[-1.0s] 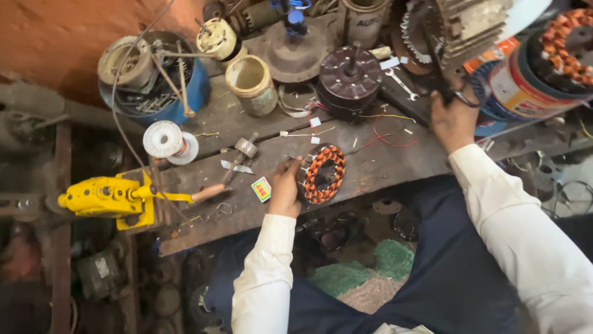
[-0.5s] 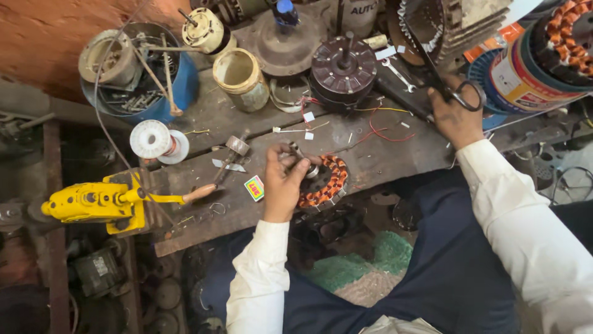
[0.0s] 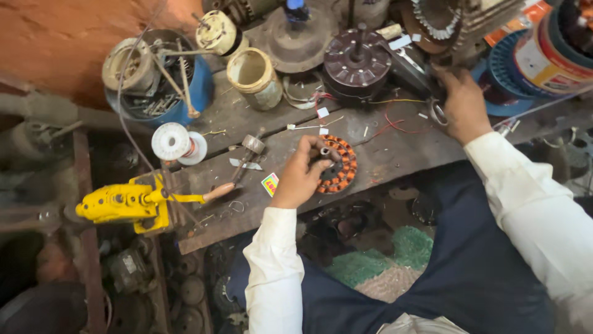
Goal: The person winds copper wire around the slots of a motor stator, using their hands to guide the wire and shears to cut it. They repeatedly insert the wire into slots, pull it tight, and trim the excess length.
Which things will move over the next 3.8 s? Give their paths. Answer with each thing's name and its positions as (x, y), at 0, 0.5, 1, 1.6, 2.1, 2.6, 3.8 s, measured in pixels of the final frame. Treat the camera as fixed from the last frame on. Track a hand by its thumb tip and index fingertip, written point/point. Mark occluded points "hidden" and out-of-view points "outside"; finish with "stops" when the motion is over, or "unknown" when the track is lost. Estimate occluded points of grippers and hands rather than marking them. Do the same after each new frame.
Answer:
copper-wound stator with shaft: (331, 164) (325, 163) (323, 156) stops
large black-handled shears: (424, 85) (430, 86) (427, 83) (440, 80) stops
yellow and green matchbox: (271, 184) (271, 184) (271, 184) (271, 184) (271, 184) (271, 184) (380, 244)
left hand: (328, 164)/(322, 150) (324, 170)/(319, 151) (316, 163)/(304, 141) (371, 192)/(355, 151) (403, 229)/(392, 180) (284, 191)/(257, 168) (379, 281)/(359, 269)
right hand: (437, 96)/(435, 70) (440, 104)/(441, 66) (444, 117)/(440, 81) (407, 154)/(390, 143) (407, 130)/(402, 123) (444, 122)/(437, 111) (393, 268)/(385, 257)

